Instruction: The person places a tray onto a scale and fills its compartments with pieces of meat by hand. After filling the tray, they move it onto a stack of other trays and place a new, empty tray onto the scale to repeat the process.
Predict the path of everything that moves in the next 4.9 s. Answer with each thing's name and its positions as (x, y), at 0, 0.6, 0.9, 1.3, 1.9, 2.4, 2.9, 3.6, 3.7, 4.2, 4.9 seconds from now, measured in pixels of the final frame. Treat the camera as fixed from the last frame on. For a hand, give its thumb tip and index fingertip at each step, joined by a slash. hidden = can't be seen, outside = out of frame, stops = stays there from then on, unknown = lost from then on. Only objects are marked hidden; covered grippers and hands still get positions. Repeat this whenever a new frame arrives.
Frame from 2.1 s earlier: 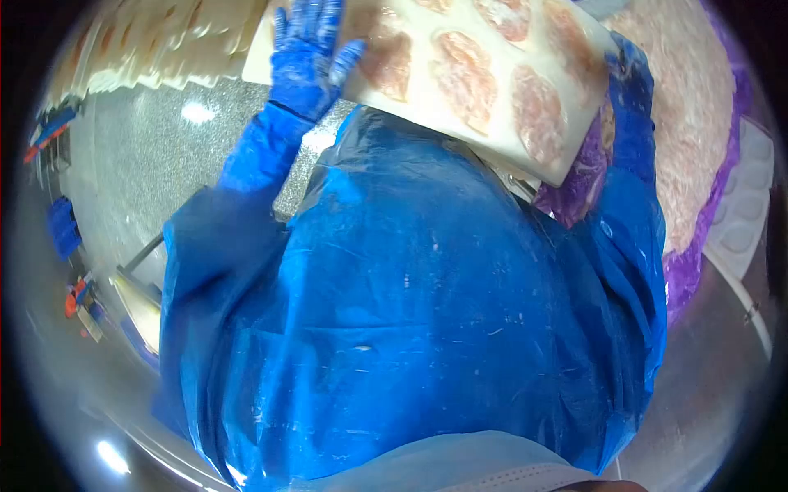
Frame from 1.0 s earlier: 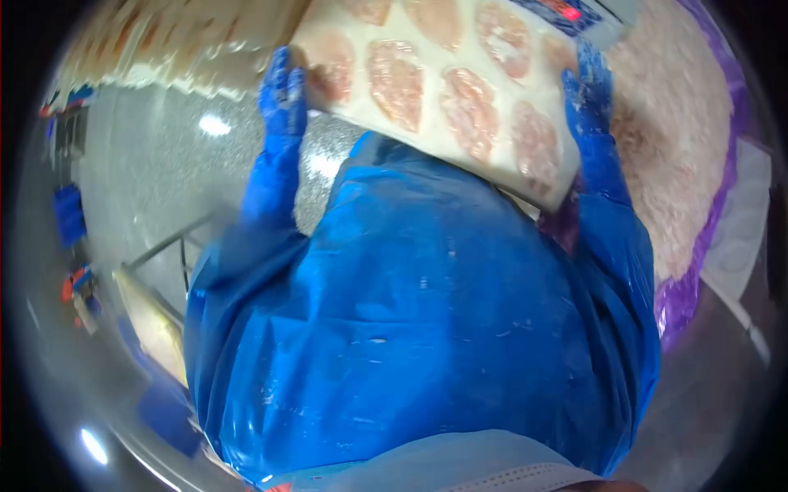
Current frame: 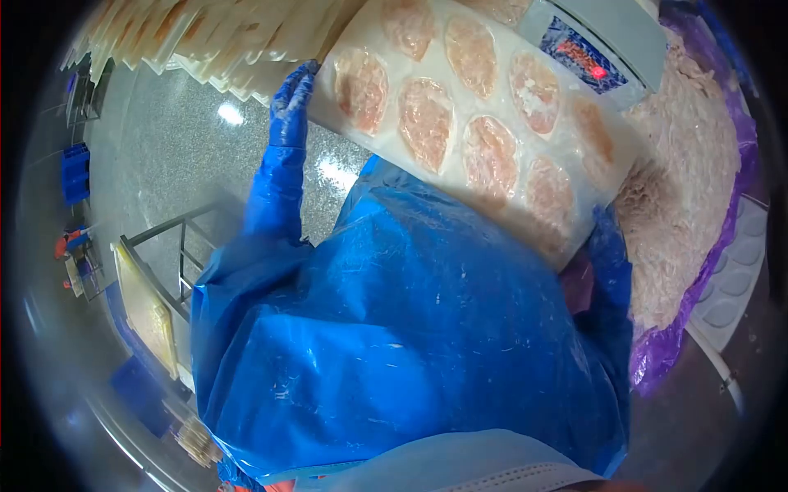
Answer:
white plastic mold tray: (465, 106) (614, 34) (612, 28) hidden hidden hidden hidden hidden hidden hidden hidden
handful of raw meat: hidden hidden hidden hidden hidden hidden (626, 202) (562, 134) (497, 132) (496, 164) (496, 164)
left hand: (307, 81)/(310, 65) outside outside unknown
right hand: (602, 198)/(595, 188) (685, 146)/(673, 133) (671, 161)/(667, 146) (626, 15)/(675, 10) unknown

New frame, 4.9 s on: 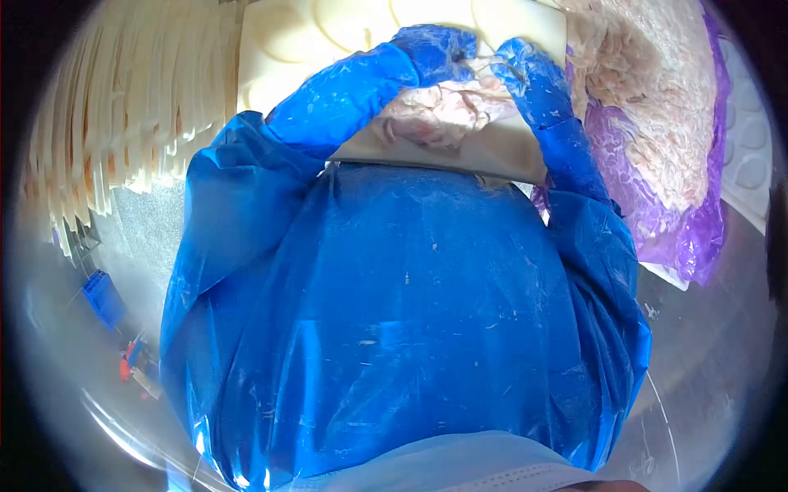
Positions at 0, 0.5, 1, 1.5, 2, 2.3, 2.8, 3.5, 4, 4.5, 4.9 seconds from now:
handful of raw meat: (437, 111) (437, 111) (437, 111) (437, 111) (437, 111) (428, 123) (395, 121) (395, 121) (386, 132) (362, 122) (362, 122)
piece of raw meat: (486, 70) (539, 23) (529, 52) (510, 31) stops
piece of raw meat: hidden hidden hidden hidden hidden hidden (512, 97) (425, 18) (438, 28) stops
piece of raw meat: hidden hidden hidden hidden hidden hidden hidden hidden (384, 94) (362, 70) (342, 25)
left hand: (470, 75)/(469, 51) (542, 18)/(543, 1) (488, 20)/(506, 6) (497, 38)/outside (449, 43)/(455, 12) (388, 105)/(398, 87) (500, 112)/(506, 94) (428, 60)/(449, 32) (377, 85)/(371, 65) (323, 97)/(317, 70) (315, 38)/(317, 13)
right hand: (496, 66)/(502, 52) (543, 11)/outside (555, 48)/(557, 27) (509, 68)/(520, 30) (505, 59)/(516, 19) (492, 111)/(497, 83) (526, 104)/(524, 83) (450, 55)/(447, 23) (403, 93)/(401, 63) (382, 51)/(377, 43) outside

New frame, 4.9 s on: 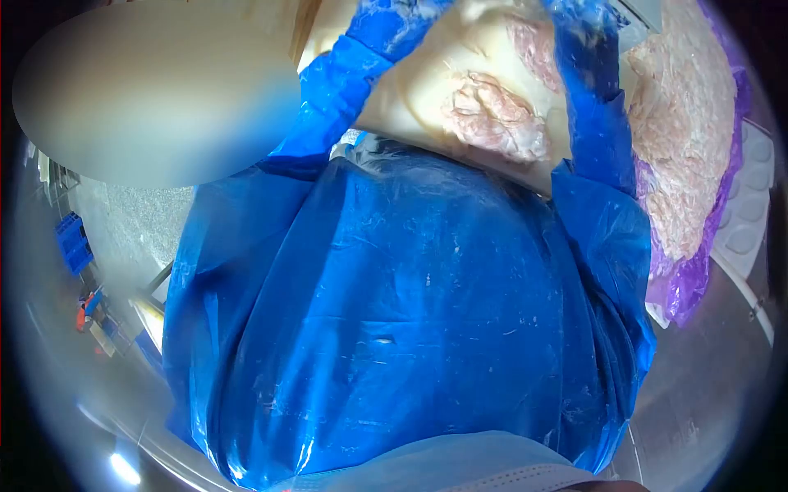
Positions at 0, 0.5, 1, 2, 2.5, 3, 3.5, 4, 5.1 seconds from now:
left hand: (440, 12)/outside (439, 19)/outside (468, 21)/outside (462, 17)/outside (501, 78)/(515, 41) (419, 28)/(435, 21) (368, 5)/outside outside outside
right hand: (538, 13)/outside (463, 82)/(460, 45) (538, 82)/(532, 62) (451, 79)/(453, 40) (515, 110)/(526, 89) (496, 8)/(484, 1) (385, 32)/(376, 9) (376, 22)/outside (393, 13)/(384, 6)

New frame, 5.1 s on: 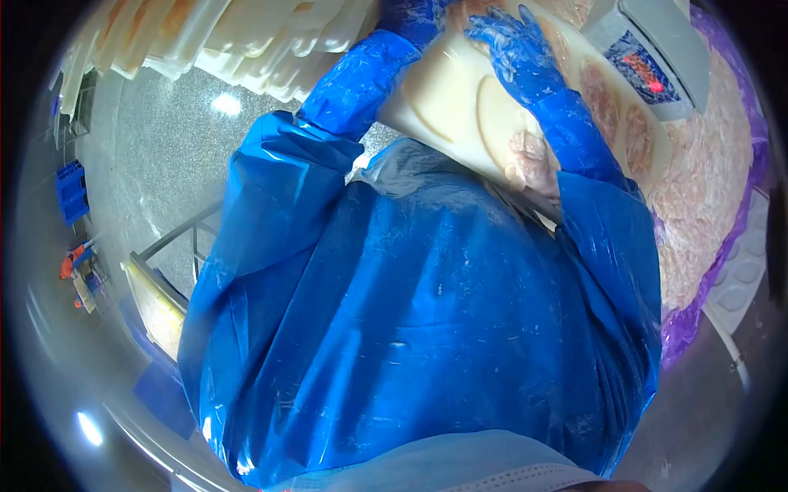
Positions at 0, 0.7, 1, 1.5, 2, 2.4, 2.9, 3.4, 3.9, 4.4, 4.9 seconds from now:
handful of raw meat: (533, 164) (533, 164) (533, 159) (524, 156) (541, 148) (488, 97) (513, 145) stops
piece of raw meat: hidden hidden hidden hidden hidden (457, 110) (429, 85) (437, 96) stops
left hand: (447, 5)/outside (540, 136)/(559, 109) (529, 132)/(529, 117) (532, 168)/(540, 150) (528, 150)/(536, 125) (459, 82)/(454, 77) (411, 73)/(423, 62) (464, 53)/(471, 23) (480, 16)/(479, 3) (493, 21)/(489, 6) (494, 15)/(488, 7)
right hand: (486, 40)/(476, 30) (591, 176)/(593, 161) (595, 176)/(601, 166) (546, 182)/(554, 166) (542, 138)/(545, 130) (498, 85)/(501, 65) (450, 144)/(439, 114) (530, 17)/(527, 20) (543, 40)/(542, 43) (513, 18)/(516, 16) (509, 12)/(510, 11)

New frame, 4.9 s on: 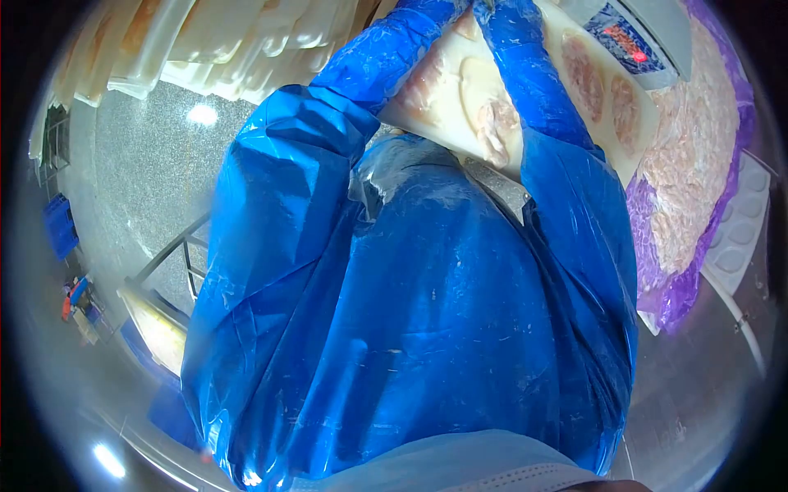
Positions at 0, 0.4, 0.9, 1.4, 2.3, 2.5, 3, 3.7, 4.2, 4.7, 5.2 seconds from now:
left hand: outside outside (465, 35)/outside (525, 53)/(521, 9) (502, 112)/(514, 91) (477, 169)/(495, 141) (491, 89)/(513, 74) (473, 117)/(480, 103) (496, 99)/(499, 86) (403, 102)/(411, 91) (422, 139)/(449, 124)
right hand: outside (508, 14)/(510, 8) outside (503, 125)/(514, 103) (537, 90)/(530, 79) (548, 93)/(538, 68) (527, 93)/(519, 66) (513, 100)/(508, 88) (497, 83)/(493, 73) (516, 92)/(514, 82) (516, 95)/(520, 85)

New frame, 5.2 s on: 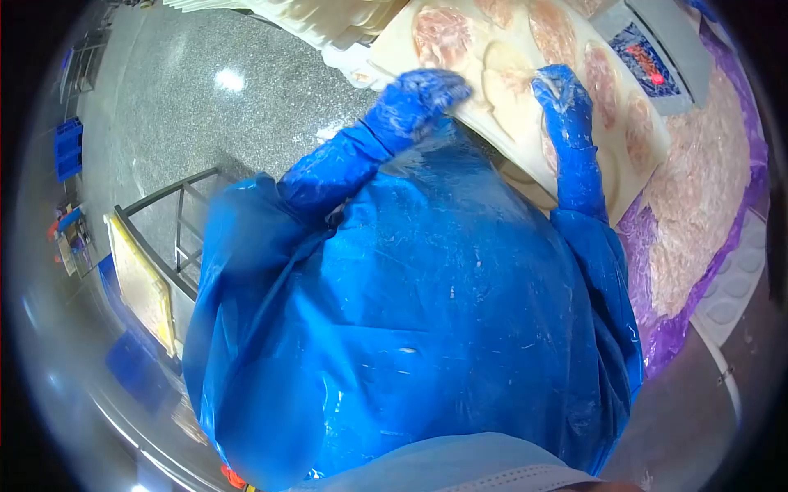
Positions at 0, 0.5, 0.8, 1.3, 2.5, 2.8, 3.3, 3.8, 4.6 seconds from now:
handful of raw meat: (549, 150) (549, 150) (549, 150) (549, 150) (549, 150) (549, 150) (549, 150) (549, 150) (582, 161)
piece of raw meat: (441, 36) (441, 36) (441, 36) (441, 36) (441, 36) (441, 36) (443, 25) (451, 26) (462, 50)
left hand: (439, 99)/(467, 88) (509, 87)/(514, 67) (500, 69)/(504, 57) (421, 23)/(433, 30) (383, 1)/outside (427, 88)/(446, 41) (459, 113)/(485, 69) (480, 109)/(493, 59) (581, 154)/(585, 138)
right hand: (535, 84)/(541, 77) (518, 84)/(522, 74) (532, 54)/(531, 45) (493, 60)/(497, 19) (522, 6)/outside (546, 93)/(568, 68) (466, 110)/(473, 102) (615, 172)/(619, 162) (616, 179)/(617, 180)

